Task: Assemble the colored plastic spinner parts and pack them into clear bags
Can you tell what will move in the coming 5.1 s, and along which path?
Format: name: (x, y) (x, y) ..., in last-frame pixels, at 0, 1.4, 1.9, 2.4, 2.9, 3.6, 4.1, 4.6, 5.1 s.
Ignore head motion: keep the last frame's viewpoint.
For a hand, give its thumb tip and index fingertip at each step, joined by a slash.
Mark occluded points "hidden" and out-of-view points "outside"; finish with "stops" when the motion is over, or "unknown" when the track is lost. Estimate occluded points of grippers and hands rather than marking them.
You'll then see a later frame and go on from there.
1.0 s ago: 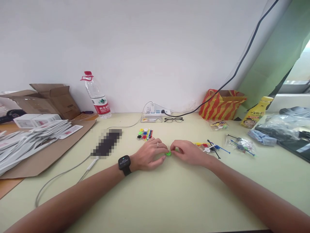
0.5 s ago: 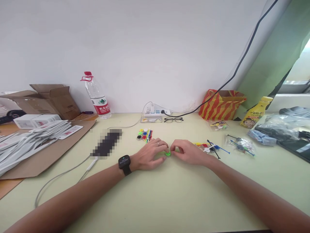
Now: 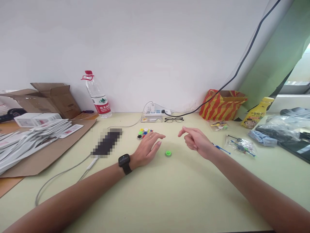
blue plastic spinner: (218, 148) (193, 166) (174, 155) (182, 150) (180, 149) (184, 147) (190, 153) (187, 152) (187, 150)
red plastic spinner: hidden (183, 184) (175, 157) (172, 152) (171, 154) (175, 147) (180, 147) (179, 148) (178, 148)
black plastic spinner: hidden hidden (179, 164) (181, 155) (176, 155) (176, 152) (175, 150) stops
white plastic spinner: hidden (170, 182) (171, 163) (169, 154) (164, 155) (165, 154) (164, 153) (162, 152) (161, 151)
yellow plastic spinner: hidden (169, 179) (166, 159) (163, 151) hidden hidden hidden hidden (160, 149)
left hand: (160, 142)/(166, 140) (159, 140)/(165, 140) (161, 142)/(166, 143) (165, 155)/(169, 148) (172, 165)/(174, 149) (170, 157)/(173, 153) (167, 152)/(173, 149) (168, 153)/(174, 149) (167, 150)/(173, 146)
right hand: (182, 128)/(179, 138) (175, 185)/(170, 183) (168, 163)/(167, 149) (175, 162)/(171, 138) (181, 153)/(179, 151) (181, 150)/(175, 149) (182, 150)/(179, 146) (182, 146)/(177, 143) (191, 114)/(188, 111)

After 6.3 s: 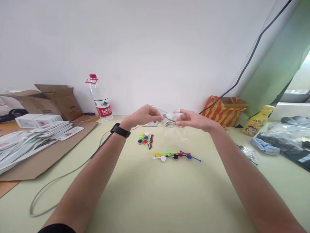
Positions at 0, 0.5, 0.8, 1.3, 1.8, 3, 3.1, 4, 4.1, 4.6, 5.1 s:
clear plastic bag: (172, 128) (172, 135) (172, 136) (173, 134) (172, 121) (183, 128) (183, 128) (171, 124) (170, 123) (170, 115) (178, 151)
left hand: (164, 120)/(161, 123) (160, 122)/(160, 121) (164, 123)/(163, 122) (158, 120)/(157, 122) (157, 106)/(156, 108) (183, 135)/(189, 134) (182, 133)/(188, 133) (174, 117)/(175, 117) (173, 115)/(173, 116) (168, 112)/(167, 113) (170, 129)/(170, 132)
right hand: (177, 125)/(172, 115) (183, 135)/(177, 131) (183, 139)/(176, 135) (187, 132)/(183, 130) (185, 123)/(182, 121) (184, 127)/(178, 121) (184, 127)/(177, 121) (193, 125)/(171, 119) (193, 130)/(169, 121) (191, 130)/(171, 123) (187, 128)/(176, 114)

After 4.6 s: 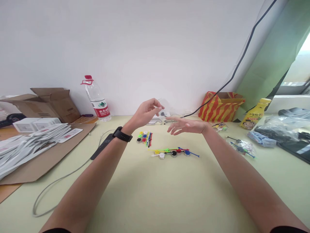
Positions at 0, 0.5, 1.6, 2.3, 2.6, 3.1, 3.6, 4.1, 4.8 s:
blue plastic spinner: (187, 152) (187, 152) (187, 152) (187, 152) (187, 152) (195, 132) (181, 120) (173, 124) (167, 130)
clear plastic bag: (163, 111) (166, 144) (166, 118) (163, 121) (160, 125) (158, 127) (159, 128) (162, 128) (162, 129)
left hand: (162, 109)/(161, 110) (164, 125)/(164, 128) unknown
right hand: (186, 125)/(167, 120) (180, 123)/(169, 111) (172, 113)/(171, 113) (180, 118)/(183, 116) (197, 162)/(197, 154) (197, 137)/(200, 136) (184, 121)/(187, 122) (175, 123)/(175, 122) (174, 121)/(175, 120)

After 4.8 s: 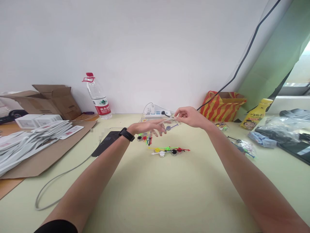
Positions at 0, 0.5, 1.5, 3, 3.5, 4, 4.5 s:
blue plastic spinner: (168, 128) (156, 134) (156, 134) (153, 133) stops
red plastic spinner: (180, 150) (180, 150) hidden (165, 125) (164, 126) (166, 127) (167, 127)
black plastic spinner: (174, 151) (174, 151) (174, 151) (174, 151) (185, 141) (181, 118) (163, 127)
right hand: (174, 119)/(176, 119) (184, 149)/(185, 146) unknown

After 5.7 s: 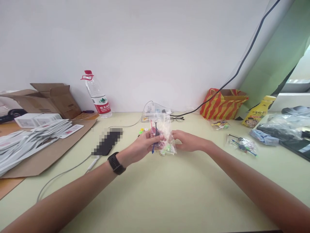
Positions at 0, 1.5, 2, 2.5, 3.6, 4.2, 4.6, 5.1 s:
green plastic spinner: (169, 148) (166, 130) (169, 128) (171, 142) (162, 155) (161, 155) (162, 157) (169, 171)
blue plastic spinner: (155, 144) (157, 157) (159, 154) (158, 155) hidden hidden hidden hidden
red plastic spinner: (153, 133) (155, 149) (155, 148) (155, 148) (151, 150) (152, 155) (153, 155) (157, 158)
black plastic spinner: (157, 133) (162, 151) (161, 148) (160, 148) (157, 153) (157, 154) (160, 156) (163, 158)
white plastic spinner: (163, 152) hidden hidden hidden (173, 128) (162, 128) (159, 150) (165, 161)
clear plastic bag: (163, 136) (165, 154) (165, 151) (164, 151) (159, 153) (158, 152) (159, 152) (165, 160)
left hand: (165, 137)/(165, 136) (170, 157)/(167, 146) (169, 157)/(166, 145) (170, 158)/(167, 147) (169, 159)/(164, 146) (168, 158)/(163, 146) (167, 158)/(162, 144) (172, 167)/(169, 150)
right hand: (174, 147)/(169, 145) (172, 121)/(168, 122) (171, 120)/(172, 120) (174, 129)/(176, 131) (178, 130)/(181, 131) (170, 120)/(170, 120) (168, 128)/(166, 123) (165, 144)/(163, 143)

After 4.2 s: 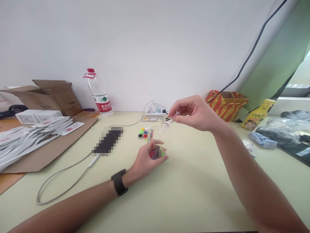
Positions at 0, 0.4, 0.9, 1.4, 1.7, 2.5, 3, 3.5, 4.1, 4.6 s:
green plastic spinner: (162, 154) (163, 156) (169, 169) (165, 161) (163, 159) (163, 153) (164, 162) (166, 175) (165, 182) (166, 179)
red plastic spinner: (153, 153) (154, 154) (158, 157) (153, 151) (151, 150) (150, 149) (150, 149) (158, 158) (155, 167) (156, 164)
black plastic spinner: (158, 153) (161, 155) (164, 157) (158, 152) (157, 152) hidden hidden (160, 168) (161, 170) (162, 168)
white plastic spinner: (164, 127) (160, 149) (166, 159) (160, 152) (160, 151) hidden hidden (167, 169) (167, 174) (167, 172)
yellow plastic spinner: hidden hidden hidden (165, 143) (162, 144) (175, 105) (164, 135) (172, 164) stops
clear plastic bag: (159, 151) (160, 151) (166, 159) (161, 153) (159, 152) (156, 146) (157, 146) (164, 163) (163, 167) (164, 166)
left hand: (169, 157)/(164, 145) (168, 157)/(163, 143) (173, 165)/(169, 149) (168, 156)/(164, 145) (167, 155)/(162, 144) (163, 151)/(159, 141) (165, 152)/(160, 141) (168, 155)/(168, 149) (161, 146)/(163, 144) (157, 143)/(161, 144)
right hand: (173, 119)/(173, 119) (170, 127)/(168, 123) (165, 144)/(164, 142) (172, 147)/(167, 142) (170, 145)/(170, 142) (185, 101)/(185, 98) (168, 125)/(164, 120) (168, 138)/(169, 138) (171, 147)/(170, 145) (179, 144)/(173, 149)

